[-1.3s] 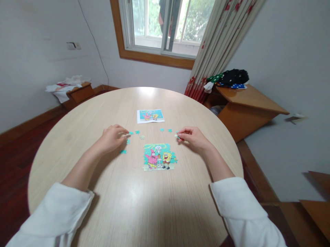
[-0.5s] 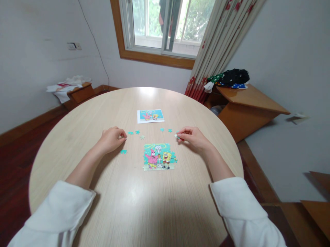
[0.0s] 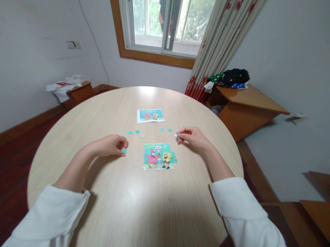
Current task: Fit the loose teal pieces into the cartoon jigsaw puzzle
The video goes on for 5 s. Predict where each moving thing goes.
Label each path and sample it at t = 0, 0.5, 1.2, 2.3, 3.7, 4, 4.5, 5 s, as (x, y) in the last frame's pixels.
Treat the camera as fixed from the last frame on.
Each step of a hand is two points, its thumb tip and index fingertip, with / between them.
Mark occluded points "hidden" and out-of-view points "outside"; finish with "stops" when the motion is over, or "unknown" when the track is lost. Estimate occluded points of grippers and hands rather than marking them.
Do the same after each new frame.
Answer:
teal puzzle piece: (124, 151) (123, 144) (124, 143) hidden hidden (123, 143) stops
teal puzzle piece: hidden (176, 140) (175, 145) (174, 148) (172, 148) stops
left hand: (125, 154)/(122, 151) (123, 145)/(124, 145) (125, 142)/(124, 143) (131, 137)/(129, 140) (133, 140)/(133, 142) (156, 158)/(160, 152) (162, 174)/(168, 158) unknown
right hand: (176, 135)/(178, 135) (176, 139)/(175, 138) (175, 143)/(176, 142) (173, 147)/(173, 147) (172, 148)/(172, 148) (171, 150)/(175, 149) stops

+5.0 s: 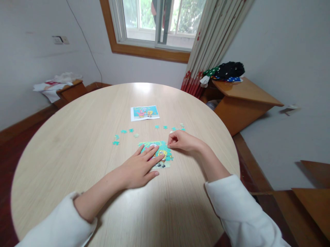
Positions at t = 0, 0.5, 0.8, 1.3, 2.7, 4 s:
right hand: (169, 147)/(171, 148) (168, 147)/(171, 147) (167, 146)/(171, 146) (166, 146)/(171, 145) (166, 141)/(170, 142) (172, 153)/(178, 144)

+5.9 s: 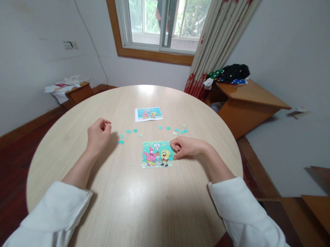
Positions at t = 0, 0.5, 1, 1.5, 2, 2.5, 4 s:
left hand: (109, 125)/(111, 126) (112, 128)/(114, 128) (115, 134)/(116, 135) stops
right hand: (175, 159)/(180, 150) (176, 159)/(180, 150) (176, 159)/(180, 150) (176, 137)/(183, 136) (190, 129)/(185, 129) (193, 127)/(187, 126) (190, 128)/(187, 126)

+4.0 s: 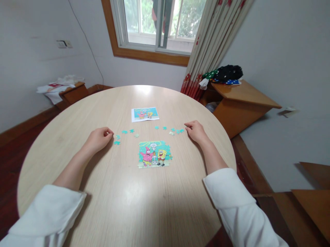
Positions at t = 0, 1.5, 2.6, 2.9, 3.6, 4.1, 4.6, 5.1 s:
cartoon jigsaw puzzle: (154, 154) (154, 154) (154, 154) (154, 151) (150, 147) stops
pale green puzzle piece: (185, 126) (154, 133) (166, 130) (169, 137) (167, 155) stops
left hand: (111, 134)/(113, 136) (143, 140)/(148, 133) (156, 160)/(163, 158) (159, 168)/(167, 161) (151, 159)/(162, 156) stops
right hand: (186, 127)/(183, 125) (154, 133)/(158, 133) (164, 129)/(166, 126) (168, 136)/(169, 133) (166, 155)/(168, 152) stops

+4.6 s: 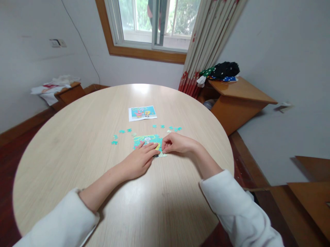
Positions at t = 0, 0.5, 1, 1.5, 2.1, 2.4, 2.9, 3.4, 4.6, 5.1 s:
cartoon jigsaw puzzle: (148, 146) (148, 146) (148, 146) (149, 147) (149, 150) (150, 152) (150, 153) stops
pale green puzzle piece: (163, 154) (163, 154) (164, 164) stops
left hand: (150, 158)/(160, 155) (150, 158)/(161, 154) (153, 161)/(162, 155) (151, 157)/(161, 153) (145, 153)/(153, 147) (146, 153)/(152, 150) (146, 153)/(152, 151) (146, 153)/(152, 151) (143, 152)/(151, 151) (139, 151)/(145, 150)
right hand: (163, 154)/(164, 153) (163, 153)/(166, 151) (162, 150)/(166, 147) (159, 138)/(166, 138) (164, 128)/(169, 130) (165, 128)/(169, 130) (161, 141)/(166, 138) (161, 146)/(167, 141) (162, 135)/(167, 134) (164, 133)/(165, 132)

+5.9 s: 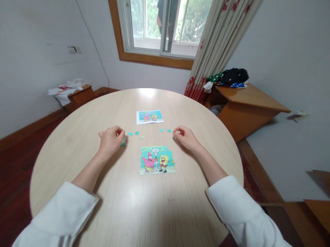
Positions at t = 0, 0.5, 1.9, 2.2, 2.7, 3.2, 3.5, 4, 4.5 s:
left hand: (123, 132)/(123, 136) (118, 133)/(120, 134) (129, 138)/(129, 139) stops
right hand: (173, 134)/(174, 134) (173, 134)/(174, 134) (182, 131)/(180, 131) (182, 132)/(177, 132) (184, 131)/(178, 131) (187, 132)/(181, 131) (184, 133)/(183, 130) (183, 136)/(181, 133) (183, 136)/(182, 134)

